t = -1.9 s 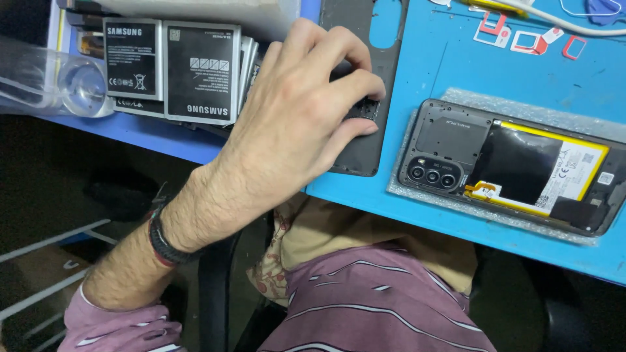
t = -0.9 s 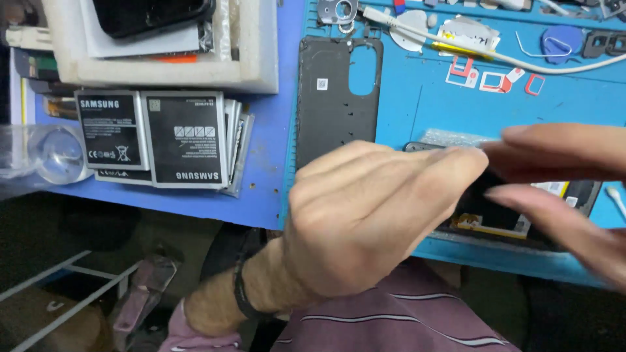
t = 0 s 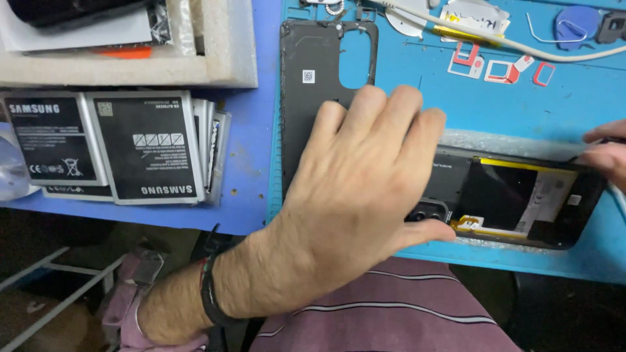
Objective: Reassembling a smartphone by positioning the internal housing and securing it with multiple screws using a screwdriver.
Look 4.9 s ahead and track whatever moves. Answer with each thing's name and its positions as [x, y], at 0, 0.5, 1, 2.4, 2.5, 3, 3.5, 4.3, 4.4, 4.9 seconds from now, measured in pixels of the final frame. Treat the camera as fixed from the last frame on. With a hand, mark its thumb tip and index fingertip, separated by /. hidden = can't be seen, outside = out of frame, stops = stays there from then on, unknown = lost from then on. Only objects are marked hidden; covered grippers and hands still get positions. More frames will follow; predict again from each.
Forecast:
opened black smartphone: [494, 198] [508, 234] [509, 266] [504, 252] [505, 254] [501, 251] [493, 249] [501, 245] stops
bubble wrap pad: [504, 145] [489, 216] [466, 246] [464, 220] [476, 222] [444, 217] [437, 215] [466, 210] [449, 209] [444, 207]
black SIM tray: [597, 149] hidden hidden [519, 177] [541, 166] [468, 211] [461, 210] [506, 157] [494, 190] [467, 207]
left hand: [448, 241]/[412, 143] [472, 272]/[441, 161] [461, 282]/[437, 186] [463, 271]/[435, 166] [464, 273]/[435, 167] [459, 274]/[434, 165] [457, 273]/[433, 158] [464, 268]/[432, 157] stops
right hand: [574, 150]/[572, 135] [578, 227]/[549, 219] [532, 250]/[501, 238] [575, 204]/[549, 162] [587, 278]/[545, 181] [493, 213]/[479, 188] [489, 208]/[482, 164] [548, 205]/[519, 163] [531, 212]/[513, 170] [502, 222]/[475, 177]

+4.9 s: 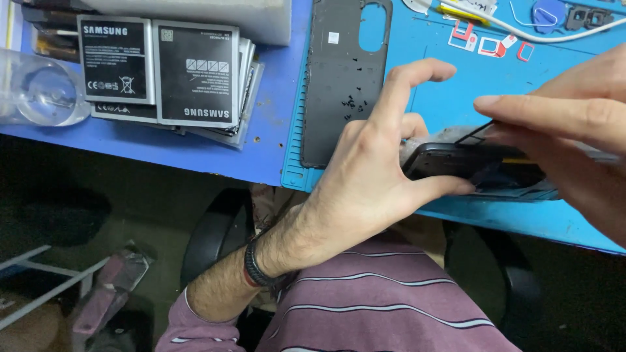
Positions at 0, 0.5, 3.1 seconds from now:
opened black smartphone: [504, 170] [497, 171] [493, 180]
bubble wrap pad: [455, 134] [446, 134] [484, 166]
left hand: [469, 194]/[447, 79] [469, 192]/[446, 76] [467, 199]/[460, 94]
right hand: [505, 143]/[482, 102] [493, 140]/[461, 107] [545, 200]/[552, 168]

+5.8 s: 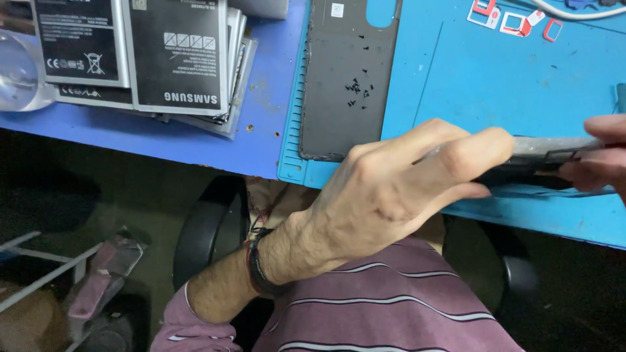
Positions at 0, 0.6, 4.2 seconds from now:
opened black smartphone: [514, 173] [505, 173] [524, 153]
bubble wrap pad: [533, 146] [495, 150] [530, 109]
left hand: [485, 189]/[502, 153] [479, 188]/[474, 134] [490, 176]/[465, 94]
right hand: [591, 165]/[589, 131] [560, 186]/[568, 148] [549, 157]/[521, 150]

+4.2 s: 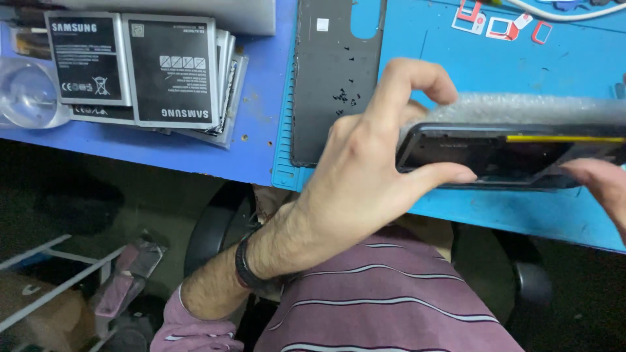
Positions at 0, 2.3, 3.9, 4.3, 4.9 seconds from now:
opened black smartphone: [518, 154] [500, 124] stops
bubble wrap pad: [523, 110] [507, 67] stops
left hand: [473, 179]/[439, 99] [330, 85]/[326, 91] [307, 59]/[313, 110] [322, 85]/[337, 125] [425, 121]/[408, 113]

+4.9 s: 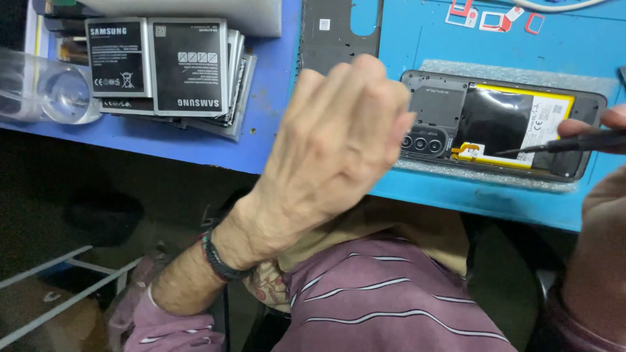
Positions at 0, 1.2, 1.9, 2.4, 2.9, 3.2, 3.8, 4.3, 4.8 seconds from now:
precision screwdriver: [577, 144] [550, 122] [539, 109] [533, 107] [535, 108] [536, 109] [539, 108] [535, 115] [530, 111]
left hand: [409, 113]/[394, 108] [467, 111]/[457, 122] [472, 145]/[460, 115] [461, 133]/[445, 114] [534, 178]/[569, 145] [523, 167]/[557, 141] [527, 168]/[561, 139] [527, 169]/[552, 137] [522, 177]/[555, 146]
right hand: outside/[607, 119] [590, 133]/[560, 147] [577, 96]/[538, 118] [559, 95]/[528, 119] unknown

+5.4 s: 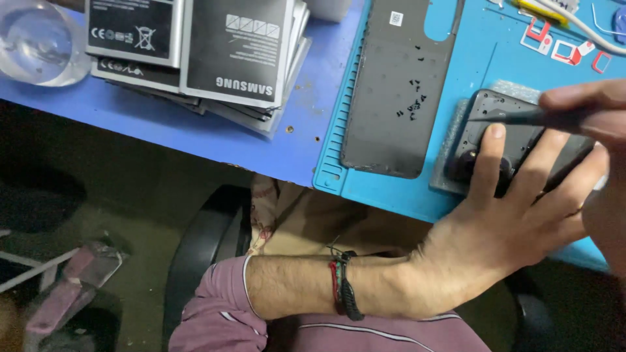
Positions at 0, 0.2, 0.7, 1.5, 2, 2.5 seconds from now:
precision screwdriver: [553, 118] [537, 40] [488, 22] [495, 62] [513, 61] outside
left hand: [586, 205]/outside [574, 209]/[625, 183] [560, 211]/[613, 185] [567, 204]/[625, 187] [578, 209]/outside [561, 217]/[615, 189]
right hand: [581, 125]/[560, 117] [573, 54]/[554, 34] outside/[497, 7] [495, 43]/[434, 43] [516, 45]/[465, 32] [612, 224]/[575, 166]

